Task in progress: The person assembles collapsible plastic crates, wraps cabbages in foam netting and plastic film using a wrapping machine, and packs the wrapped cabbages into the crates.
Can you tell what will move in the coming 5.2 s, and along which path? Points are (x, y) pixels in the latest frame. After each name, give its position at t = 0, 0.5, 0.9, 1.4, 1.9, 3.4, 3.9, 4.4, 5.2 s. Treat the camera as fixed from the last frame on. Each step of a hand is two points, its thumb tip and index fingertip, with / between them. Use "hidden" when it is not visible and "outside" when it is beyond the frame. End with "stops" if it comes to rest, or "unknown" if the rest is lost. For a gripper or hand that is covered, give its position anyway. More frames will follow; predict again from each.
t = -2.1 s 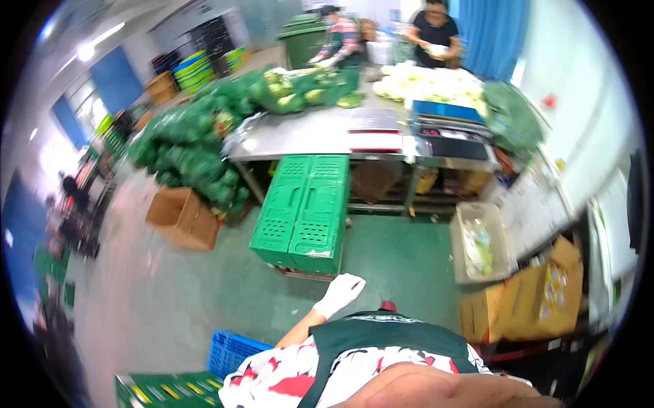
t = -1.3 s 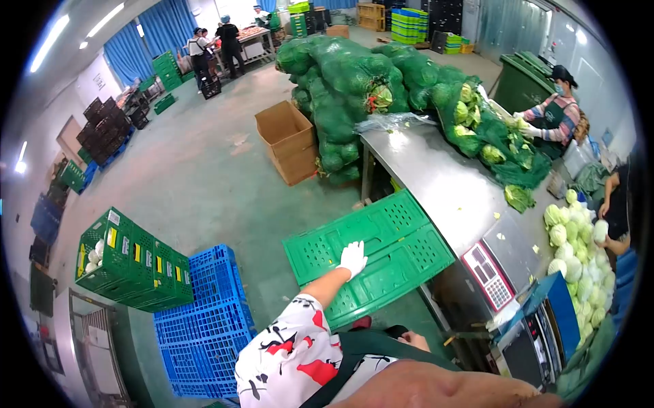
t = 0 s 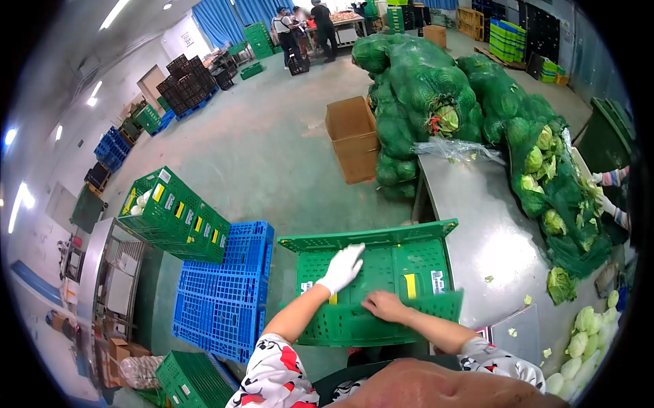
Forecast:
green collapsible plastic crate: (372, 284) (371, 291) (372, 294) (370, 286) (374, 291) (390, 301) stops
cabbage in white foam net: hidden hidden hidden hidden hidden hidden hidden (557, 401) (524, 374)
left hand: (362, 263)/(363, 248) (345, 337)/(357, 323) (355, 337)/(350, 328) (325, 322)/(312, 323) (342, 330)/(338, 329) unknown
right hand: (364, 309)/(367, 304) (390, 299)/(401, 291) (391, 300)/(403, 291) (437, 280)/(448, 272) (471, 284)/(481, 277) unknown

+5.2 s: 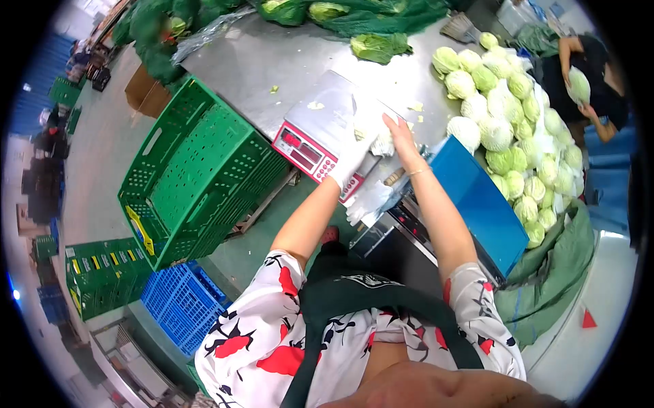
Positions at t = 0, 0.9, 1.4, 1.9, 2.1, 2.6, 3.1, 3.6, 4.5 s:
cabbage in white foam net: (372, 128) (502, 230) (502, 230) (494, 218) (487, 237) (420, 286) (404, 288) (385, 300) (314, 227)
left hand: (375, 132)/(357, 116) (426, 213)/(431, 185) (457, 266)/(458, 257) (481, 237)/(500, 195) (487, 250)/(489, 220) (428, 276)/(415, 284) (396, 263)/(400, 259) (408, 271)/(421, 259) (302, 196)/(318, 190)
right hand: (388, 116)/(395, 116) (489, 276)/(502, 282) (501, 318)/(499, 311) (490, 243)/(510, 211) (504, 245)/(499, 231) (449, 286)/(427, 288) (442, 312)/(431, 317) (395, 286)/(381, 280) (379, 248)/(394, 207)

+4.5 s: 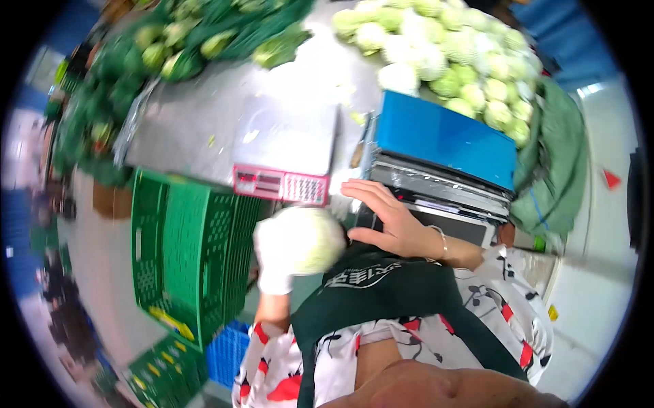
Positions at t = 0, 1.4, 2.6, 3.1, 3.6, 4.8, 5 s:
cabbage in white foam net: (307, 241) (163, 231) stops
cabbage in white foam net: hidden (474, 44) (480, 140) (483, 140) (483, 140) (438, 250) (432, 245)
left hand: (272, 225)/(286, 211) (472, 82)/(463, 66) (468, 119)/(460, 118) (416, 180)/(406, 149) (504, 172)/(483, 98) (430, 250)/(425, 252) (405, 257)/(409, 239)
right hand: (355, 237)/(348, 194) (464, 54)/(477, 41) (493, 137)/(492, 129) (496, 202)/(503, 201) (564, 189)/(560, 190) (465, 266)/(454, 261) (473, 267)/(469, 269)

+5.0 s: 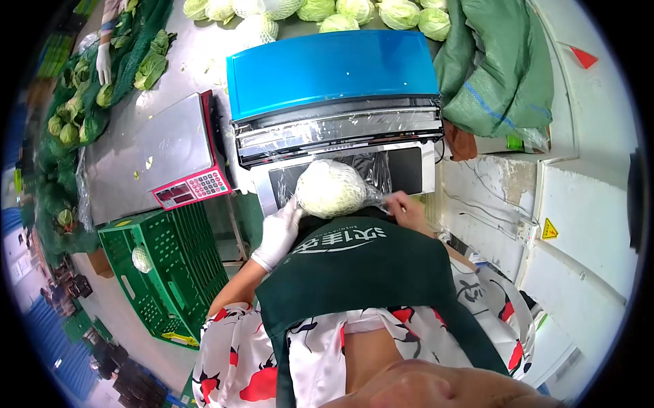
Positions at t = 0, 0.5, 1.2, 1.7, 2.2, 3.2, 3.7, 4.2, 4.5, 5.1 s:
cabbage in white foam net: (331, 189) (328, 219) (253, 230) (138, 275) (136, 239) stops
cabbage in white foam net: outside outside outside outside outside (163, 141) (267, 67) (345, 72) (345, 72) (338, 59)
left hand: (300, 211)/(299, 192) (314, 223)/(316, 220) (209, 220)/(235, 207) (126, 286)/(133, 275) (122, 188)/(117, 186) (163, 167)/(154, 178) (261, 83)/(237, 72) (264, 133)/(233, 113) (285, 149)/(289, 135) (335, 93)/(317, 38)
right hand: (389, 200)/(387, 202) (340, 219)/(339, 221) (316, 144)/(317, 123) outside outside (148, 121)/(165, 93) (263, 52)/(277, 43) (404, 106)/(428, 98) (402, 123)/(395, 117) (351, 87)/(347, 33)

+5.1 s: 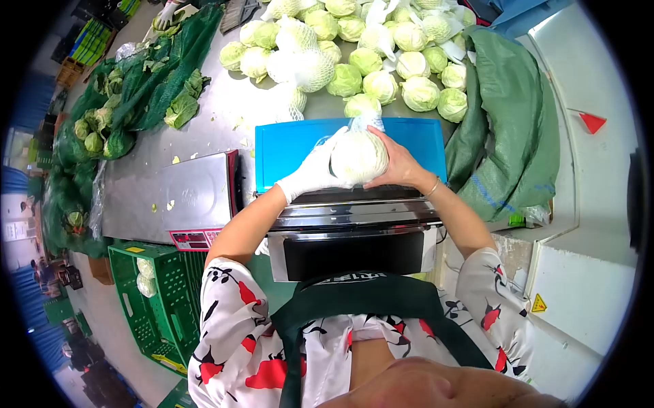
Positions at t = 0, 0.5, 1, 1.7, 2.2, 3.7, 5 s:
cabbage in white foam net: (359, 157) (356, 270) (350, 268) (332, 309) (233, 282) (165, 307) (165, 307)
cabbage in white foam net: (376, 41) (376, 41) (376, 41) (376, 41) (376, 41) (376, 41) (362, 251)
left hand: (352, 189)/(343, 130) (346, 273)/(346, 267) (306, 282)/(312, 269) (311, 273)/(317, 259) (221, 263)/(238, 256) (284, 208)/(260, 181) (345, 257)/(342, 243)
right hand: (367, 185)/(370, 129) (368, 269)/(365, 267) (384, 277)/(382, 277) (330, 280)/(318, 282) (368, 118)/(391, 100) (412, 206)/(437, 191) (372, 263)/(371, 265)

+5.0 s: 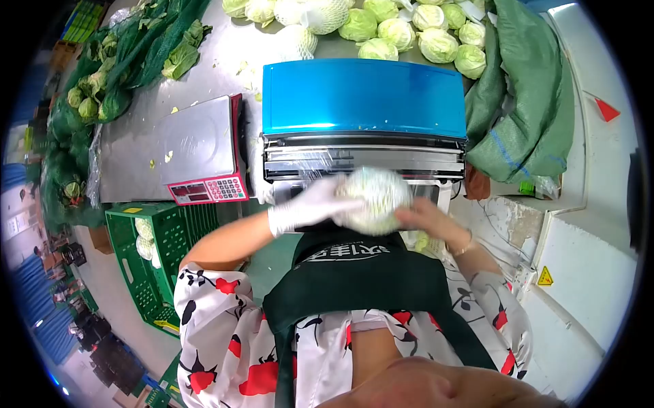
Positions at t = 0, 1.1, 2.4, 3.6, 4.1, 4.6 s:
cabbage in white foam net: (373, 201) (338, 229) (140, 254) hidden hidden hidden
cabbage in white foam net: hidden hidden (308, 12) (381, 97) (381, 97) (369, 90)
left hand: (362, 201)/(357, 187) (292, 234)/(296, 221) (128, 267)/(134, 248) (301, 145)/(277, 112) (282, 217)/(291, 200) (364, 120)/(347, 72)
right hand: (392, 208)/(388, 212) (400, 227)/(397, 231) outside/(330, 16) (430, 151)/(457, 145) (466, 227)/(461, 219) (385, 123)/(385, 70)

